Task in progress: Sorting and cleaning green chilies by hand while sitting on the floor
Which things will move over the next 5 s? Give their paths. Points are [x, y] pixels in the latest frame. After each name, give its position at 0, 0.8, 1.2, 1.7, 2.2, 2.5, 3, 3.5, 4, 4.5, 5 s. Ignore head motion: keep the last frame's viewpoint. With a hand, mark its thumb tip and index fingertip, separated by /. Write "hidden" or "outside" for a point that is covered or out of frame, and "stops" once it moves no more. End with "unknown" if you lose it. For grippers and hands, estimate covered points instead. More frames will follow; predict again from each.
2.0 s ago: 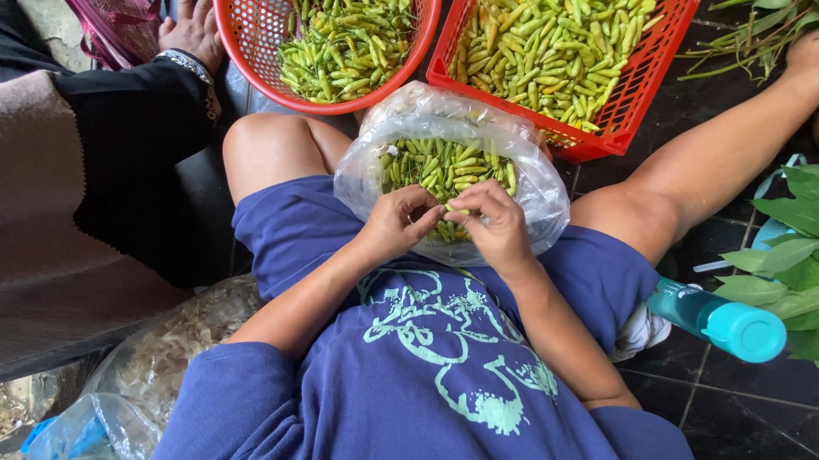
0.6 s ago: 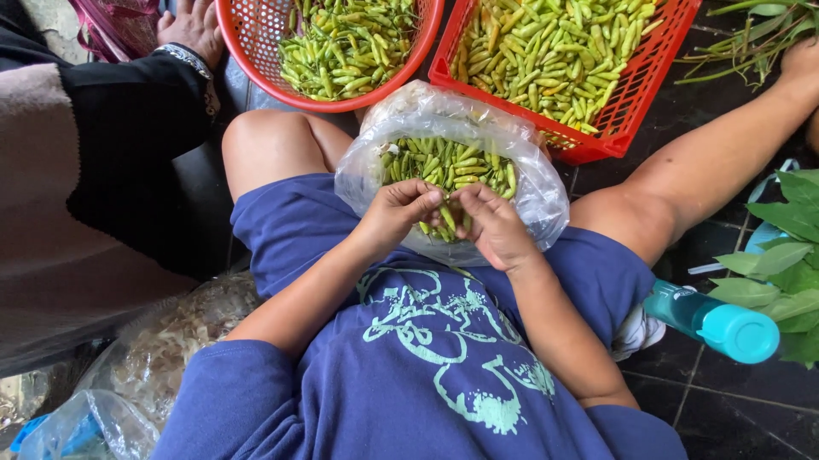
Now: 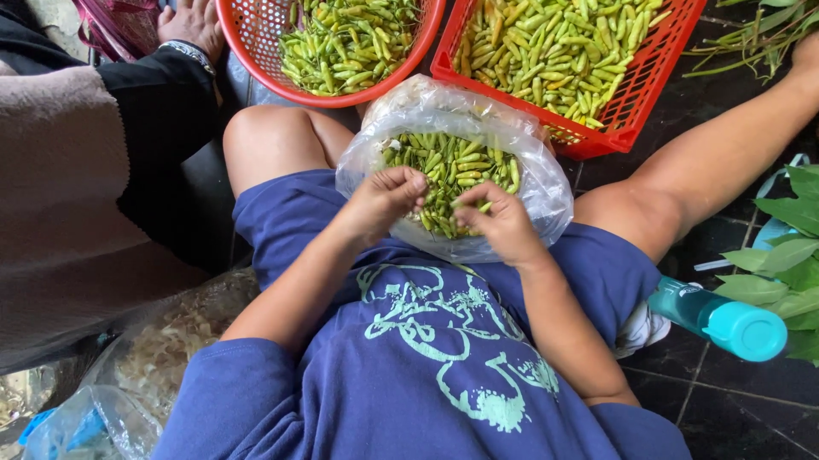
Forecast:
handful of green chilies: [480, 207] [481, 201] [477, 204] [506, 192] [495, 198] [491, 191] [492, 190] [482, 199] [492, 190] [486, 199] [482, 207]
left hand: [425, 176]/[424, 189] [449, 195]/[443, 193] [442, 195]/[440, 199] [433, 198]/[430, 190] [440, 191]/[429, 184] [443, 189]/[440, 186] [437, 183]/[429, 174] [448, 190]/[448, 190] [446, 228]/[429, 213] [451, 204]/[448, 203] [467, 211]/[468, 212]
right hand: [453, 210]/[456, 197] [454, 208]/[459, 189] [449, 209]/[456, 195] [505, 169]/[501, 157] [485, 177]/[483, 170] [478, 180]/[476, 173] [478, 180]/[477, 174] [456, 199]/[462, 186] [497, 173]/[486, 161] [462, 191]/[462, 184] [485, 180]/[475, 192]

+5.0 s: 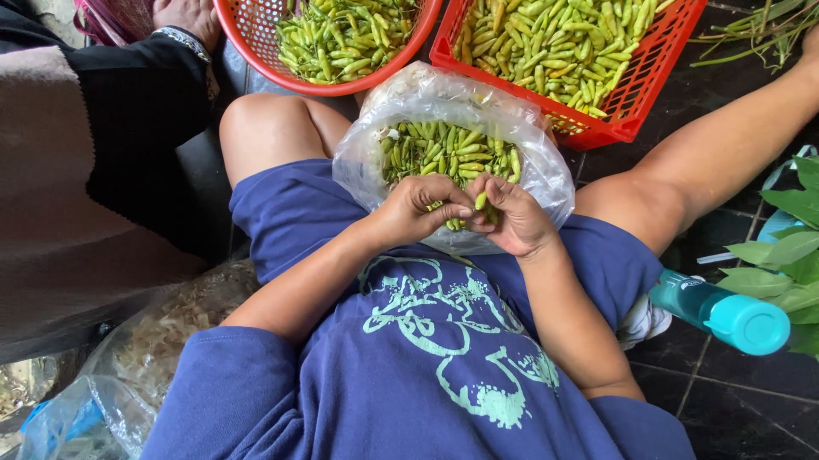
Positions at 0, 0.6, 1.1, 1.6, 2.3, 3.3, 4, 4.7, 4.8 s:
handful of green chilies: [485, 206] [502, 193] [484, 197] [506, 190] [503, 188] [512, 186] [503, 195] [494, 192] [487, 196]
left hand: [470, 210]/[471, 211] [465, 192]/[450, 194] [456, 184]/[451, 194] [470, 219]/[467, 217] [468, 189]/[464, 194] [468, 219]/[461, 213] [454, 205]/[447, 201] [450, 191]/[445, 184] [452, 189]/[450, 181]
right hand: [488, 178]/[478, 190] [493, 170]/[493, 168] [455, 203]/[463, 189] [506, 175]/[499, 164] [486, 174]/[488, 171] [523, 158]/[510, 158] [509, 162]/[497, 172] [472, 182]/[470, 178] [464, 188]/[462, 183]

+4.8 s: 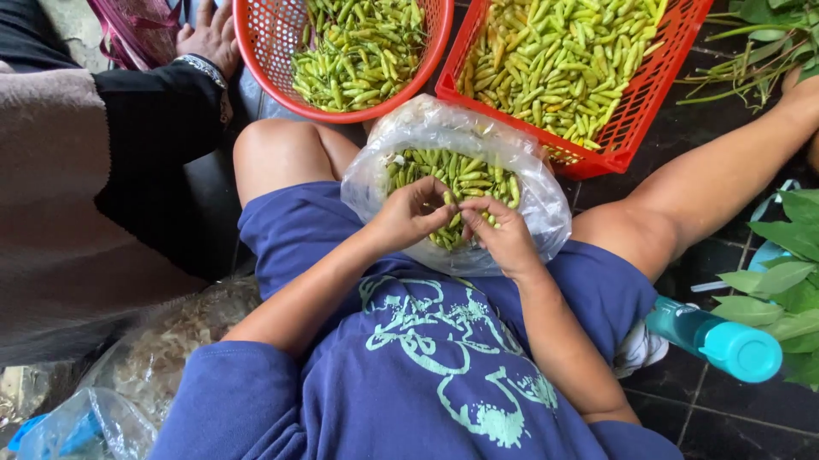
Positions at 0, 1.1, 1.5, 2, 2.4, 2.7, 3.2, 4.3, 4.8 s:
handful of green chilies: [485, 218] [485, 223] [501, 222] [488, 226] [486, 227] [474, 227] [489, 233] [471, 230] [486, 231]
left hand: [452, 212]/[449, 204] [451, 227]/[448, 236] [431, 219]/[420, 205] [442, 216]/[426, 212] [436, 219]/[433, 205] [448, 221]/[443, 223] [425, 202]/[427, 195] [440, 213]/[436, 221] [426, 214]/[418, 203]
right hand: [463, 211]/[461, 206] [464, 217]/[462, 211] [504, 200]/[499, 197] [482, 207]/[482, 203] [476, 210]/[476, 206] [448, 233]/[452, 218] [481, 218]/[470, 209] [452, 225]/[454, 222] [482, 216]/[474, 212]

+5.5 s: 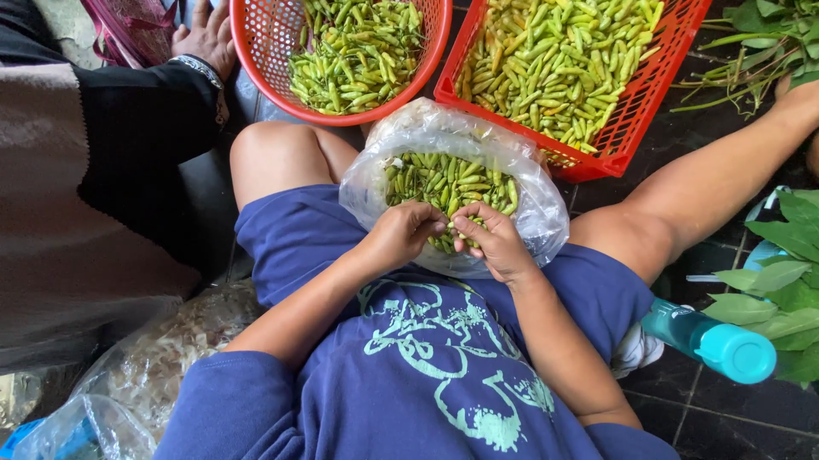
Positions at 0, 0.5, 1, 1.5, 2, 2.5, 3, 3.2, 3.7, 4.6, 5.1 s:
handful of green chilies: [473, 230] [500, 224] [493, 225] [487, 220] [486, 228] [498, 230] [488, 224] [503, 227] [487, 223] [494, 233] [483, 225]
left hand: [442, 223]/[441, 223] [435, 233]/[430, 231] [435, 241]/[434, 230] [445, 219]/[454, 213] [453, 212]/[454, 212] [438, 223]/[436, 216] [455, 227]/[447, 217] [455, 251]/[450, 238] [456, 220]/[449, 222] [421, 230]/[416, 232] [439, 219]/[436, 222]
right hand: [459, 219]/[457, 216] [501, 202]/[494, 197] [487, 204]/[484, 200] [466, 213]/[468, 203] [484, 205]/[479, 203] [499, 201]/[503, 208] [482, 205]/[481, 203] [505, 200]/[497, 199] [461, 222]/[467, 213] [496, 215]/[482, 207] [461, 220]/[460, 211]

